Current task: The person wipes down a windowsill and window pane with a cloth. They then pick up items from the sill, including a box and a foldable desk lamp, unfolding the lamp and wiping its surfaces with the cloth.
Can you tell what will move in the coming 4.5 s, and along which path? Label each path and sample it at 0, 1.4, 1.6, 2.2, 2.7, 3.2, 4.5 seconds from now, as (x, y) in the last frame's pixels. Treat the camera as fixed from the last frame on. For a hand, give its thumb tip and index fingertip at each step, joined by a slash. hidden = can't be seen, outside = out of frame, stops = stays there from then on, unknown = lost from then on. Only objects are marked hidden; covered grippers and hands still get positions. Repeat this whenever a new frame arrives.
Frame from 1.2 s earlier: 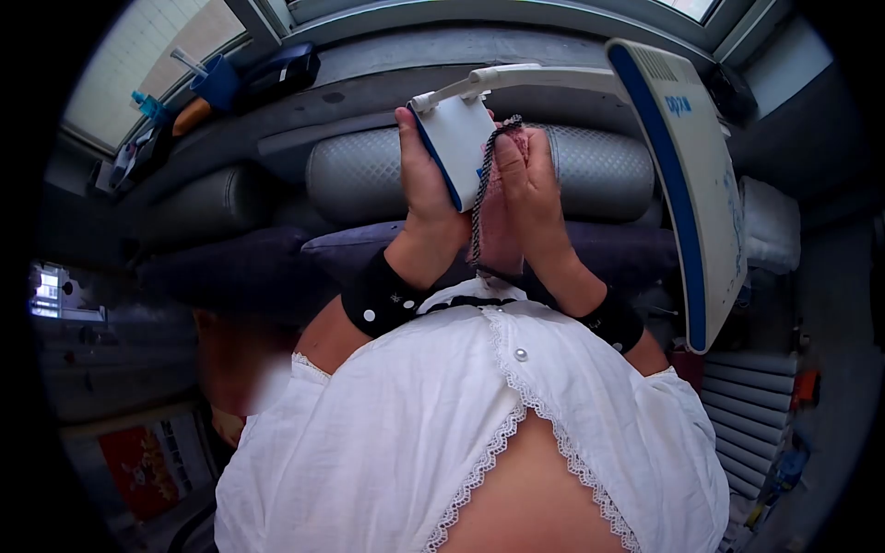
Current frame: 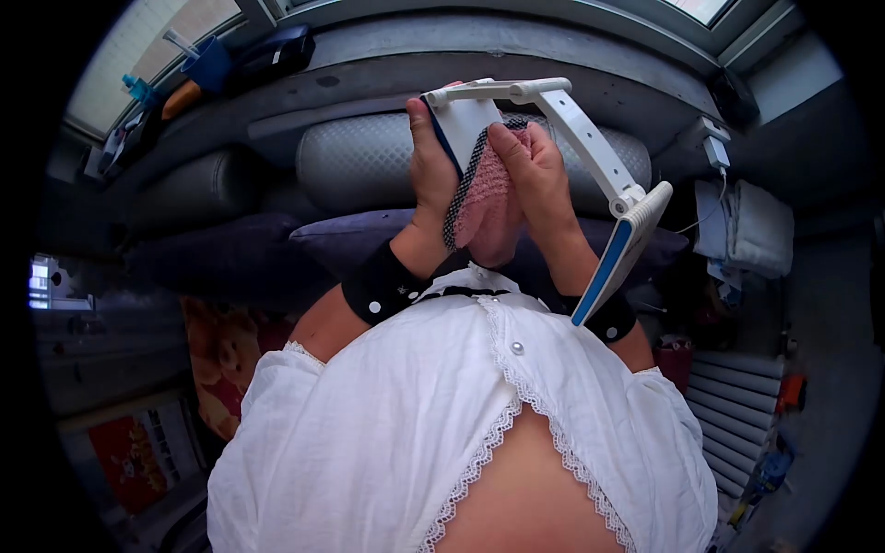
white and blue foldable desk lamp: (570, 124) (513, 151) (525, 156) (497, 183) (495, 193) (477, 143) (450, 114)
pink cloth with dark trim: (487, 196) (541, 223) (561, 208) (559, 149) (498, 185) (499, 202) (483, 227)
left hand: (404, 103)/(468, 96) (435, 139)/(458, 146) (418, 140)/(451, 142) (442, 121)/(520, 134) (452, 129)/(522, 127) (391, 70)/(522, 72) (347, 50)/(473, 43)
right hand: (493, 131)/(489, 128) (572, 145)/(571, 123) (581, 149)/(575, 135) (556, 156)/(559, 105) (511, 198)/(495, 151) (506, 243)/(498, 210) (480, 255)/(473, 217)

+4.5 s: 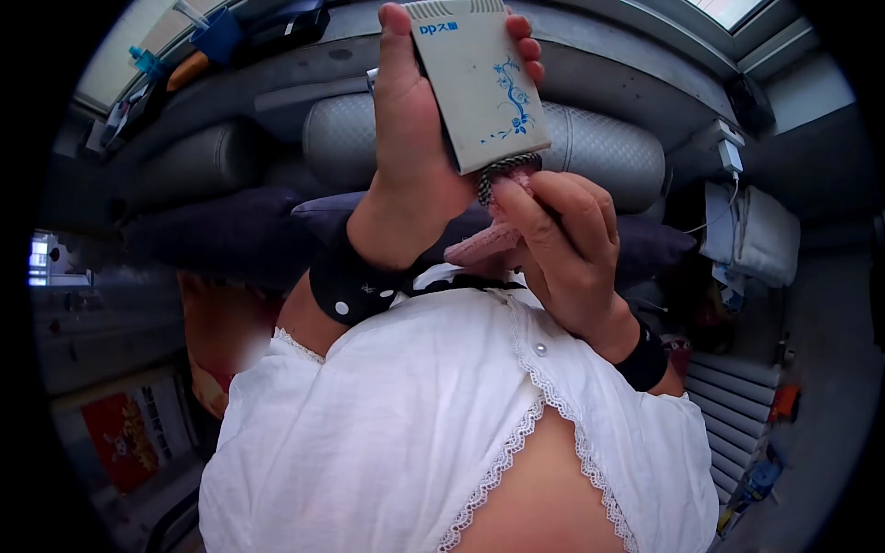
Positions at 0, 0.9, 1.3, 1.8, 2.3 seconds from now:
white and blue foldable desk lamp: (477, 86) (467, 112) (459, 111) (464, 91) (466, 135)
pink cloth with dark trim: (503, 207) (492, 160) (487, 165) (543, 157) (512, 210)
left hand: (372, 11)/(507, 16) (401, 46)/(511, 58) (397, 51)/(498, 57) (372, 31)/(504, 20) (379, 64)/(512, 66)
right hand: (497, 237)/(496, 196) (497, 173)/(480, 123) (493, 198)/(474, 145) (544, 181)/(538, 133) (522, 203)/(514, 153)

